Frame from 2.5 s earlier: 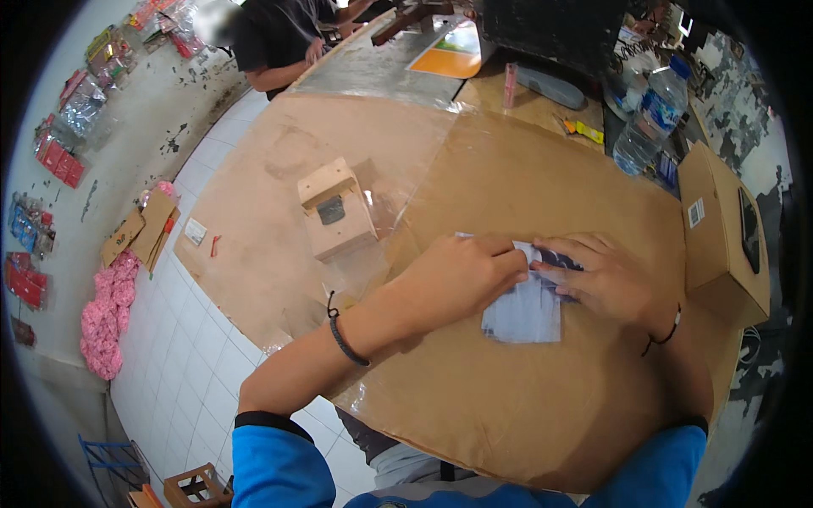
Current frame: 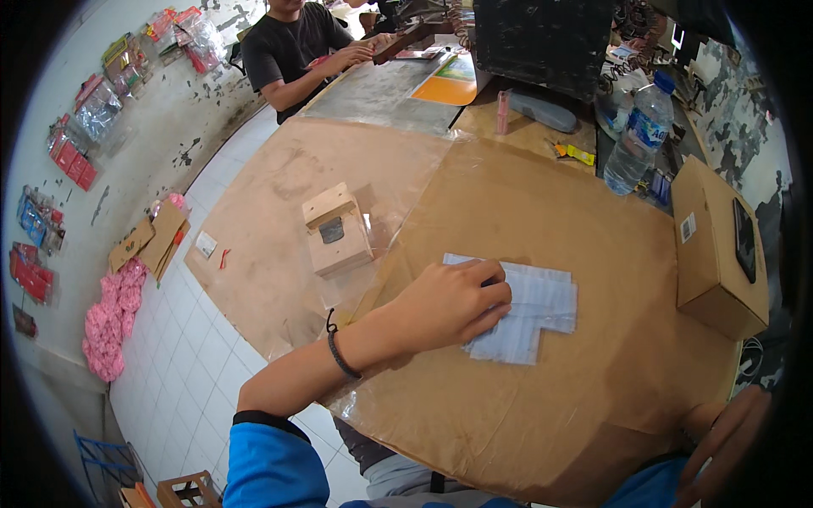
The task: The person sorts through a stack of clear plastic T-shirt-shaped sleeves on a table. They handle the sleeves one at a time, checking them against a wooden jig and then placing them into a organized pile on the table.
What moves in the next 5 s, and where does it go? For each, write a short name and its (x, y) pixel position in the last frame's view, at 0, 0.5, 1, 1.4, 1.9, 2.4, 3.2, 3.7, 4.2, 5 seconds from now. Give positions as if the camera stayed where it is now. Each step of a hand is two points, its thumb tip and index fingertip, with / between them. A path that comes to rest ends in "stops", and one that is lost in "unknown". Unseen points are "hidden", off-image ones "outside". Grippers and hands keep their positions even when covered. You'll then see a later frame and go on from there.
left hand: (501, 312)/(495, 305) (505, 312)/(500, 303) (503, 312)/(498, 304) (505, 313)/(502, 303) (505, 312)/(502, 302) (499, 321)/(503, 300) (502, 315)/(520, 283) (506, 312)/(513, 296) (505, 305)/(512, 290) (502, 311)/(508, 289)

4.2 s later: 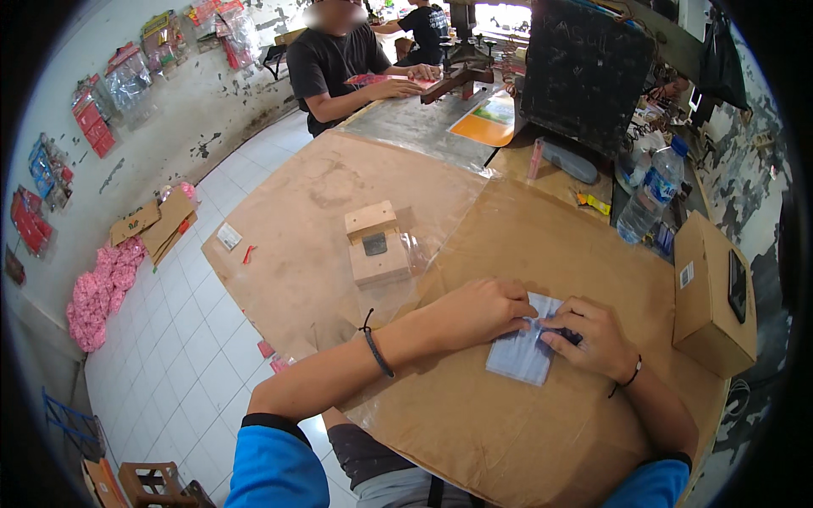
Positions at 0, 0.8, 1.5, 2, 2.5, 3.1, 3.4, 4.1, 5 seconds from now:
left hand: (523, 330)/(529, 317) (519, 336)/(525, 317) (520, 325)/(529, 305) (522, 330)/(528, 308) (518, 321)/(519, 301) (521, 311)/(518, 297) (519, 324)/(519, 299) (521, 326)/(525, 306) (522, 325)/(525, 305)
right hand: (543, 341)/(547, 326) (542, 338)/(544, 318) (546, 328)/(552, 314) (545, 330)/(550, 315) (549, 329)/(554, 308) (551, 326)/(559, 307) (552, 325)/(559, 306) (545, 337)/(554, 314) (546, 332)/(556, 304)

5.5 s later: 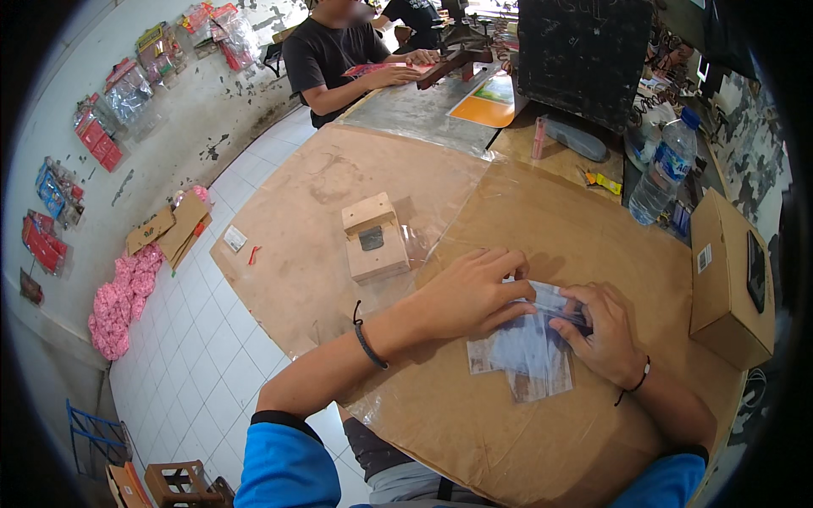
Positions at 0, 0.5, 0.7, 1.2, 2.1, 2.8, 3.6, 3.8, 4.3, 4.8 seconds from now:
left hand: (526, 315)/(524, 301) (524, 317)/(530, 299) (526, 321)/(529, 303) (526, 325)/(524, 306) (522, 325)/(529, 313) (525, 327)/(533, 312) (523, 315)/(545, 284) (524, 317)/(551, 286) (527, 309)/(534, 296) (515, 275)/(531, 266)
right hand: (554, 326)/(563, 292) (555, 327)/(562, 300) (556, 327)/(555, 314) (560, 323)/(552, 316) (551, 334)/(552, 322) (619, 273)/(630, 222) (560, 315)/(566, 296) (566, 311)/(563, 297) (573, 316)/(565, 312) (558, 328)/(565, 305)

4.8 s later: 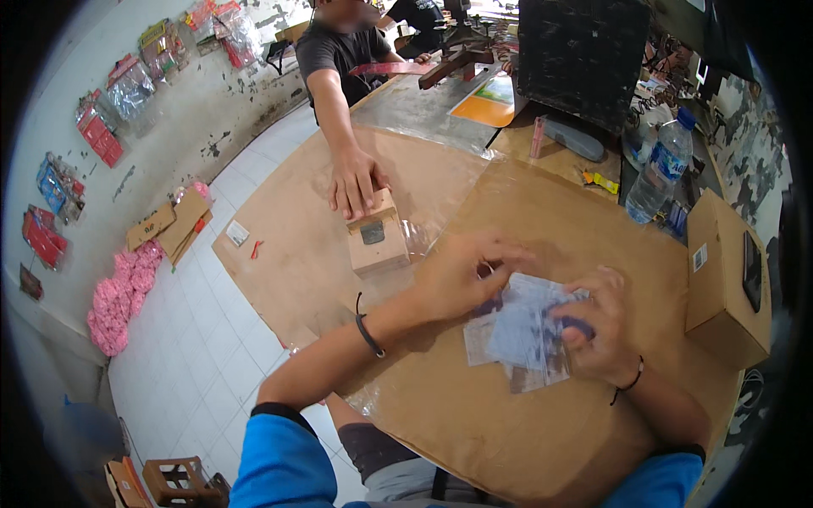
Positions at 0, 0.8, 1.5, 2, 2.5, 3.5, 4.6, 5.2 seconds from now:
stack of T-shaped clear plastic sleeves: (523, 325) (523, 320) (532, 326) (525, 314) (527, 312) (526, 296) (535, 290) (534, 295)
left hand: (514, 271)/(530, 263) (489, 271)/(496, 257) (489, 359)/(533, 281) (483, 361)/(533, 294) (487, 363)/(533, 294) (488, 312)/(516, 261) (485, 302)/(507, 246) (477, 307)/(498, 250)
right hand: (556, 324)/(563, 301) (567, 290)/(567, 283) (548, 371)/(548, 297) (554, 381)/(548, 311) (557, 379)/(553, 303) (558, 345)/(562, 297) (570, 316)/(577, 276) (564, 343)/(565, 291)

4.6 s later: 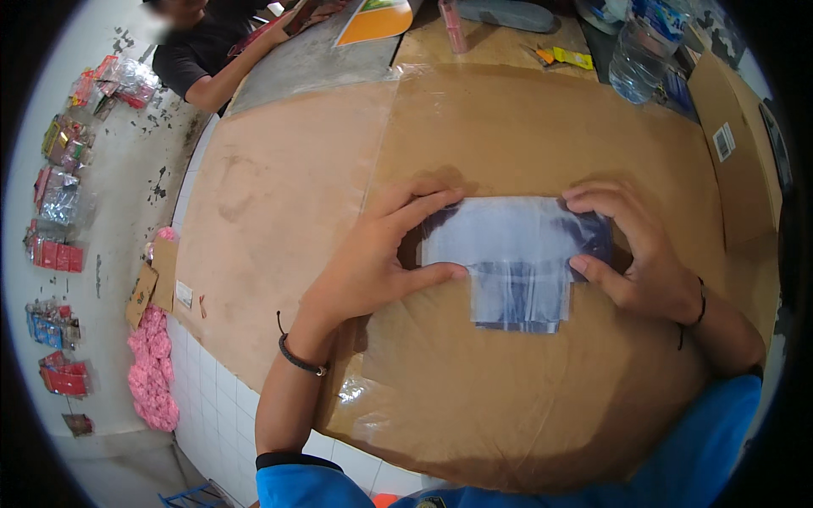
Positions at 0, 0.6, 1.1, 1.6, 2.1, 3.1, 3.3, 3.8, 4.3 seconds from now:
left hand: (455, 278)/(459, 193) (448, 287)/(448, 201) (454, 275)/(456, 189) (454, 295)/(460, 196) (442, 271)/(449, 192) (447, 293)/(455, 197) (419, 259)/(425, 202) (433, 240)/(438, 197) (476, 260)/(471, 174)
right hand: (578, 265)/(574, 210) (577, 302)/(562, 232) (565, 295)/(550, 224) (561, 295)/(546, 235) (575, 292)/(560, 206) (584, 293)/(580, 211) (618, 261)/(601, 209) (621, 233)/(600, 208) (565, 234)/(562, 194)

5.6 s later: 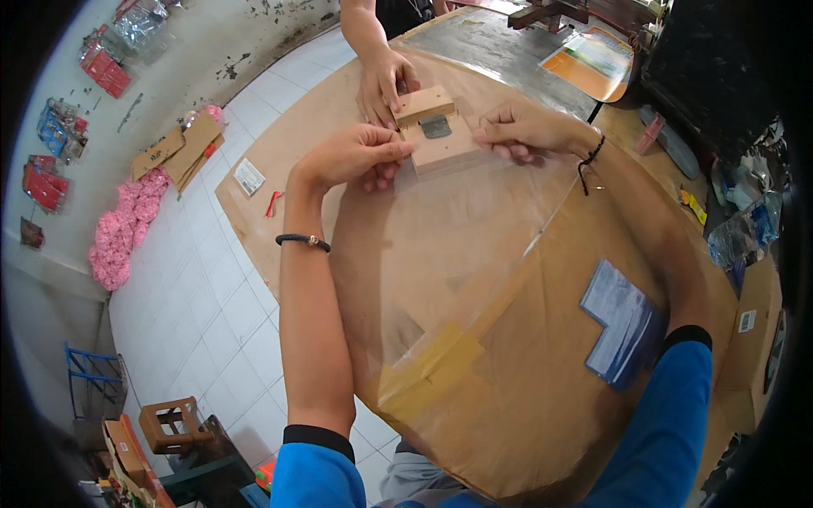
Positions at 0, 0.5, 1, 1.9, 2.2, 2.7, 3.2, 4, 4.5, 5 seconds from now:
single clear plastic sleeve: (445, 163) (444, 151) (442, 151) (438, 144) (445, 142) (445, 142) hidden hidden hidden hidden
left hand: (415, 144)/(395, 168) (400, 131)/(391, 154) (396, 128)/(392, 151) (376, 112)/(375, 135) (354, 90)/(355, 111) (610, 275)/(622, 231) (409, 97)/(390, 96) (407, 126)/(397, 145) (398, 126)/(390, 151) (399, 126)/(390, 150)
right hand: (471, 134)/(495, 154) (474, 117)/(490, 143) (477, 112)/(487, 135) (475, 101)/(475, 123) (506, 87)/(507, 110) (643, 265)/(643, 230) (641, 312)/(649, 264) (478, 127)/(472, 112) (484, 118)/(473, 107) (485, 113)/(477, 108)

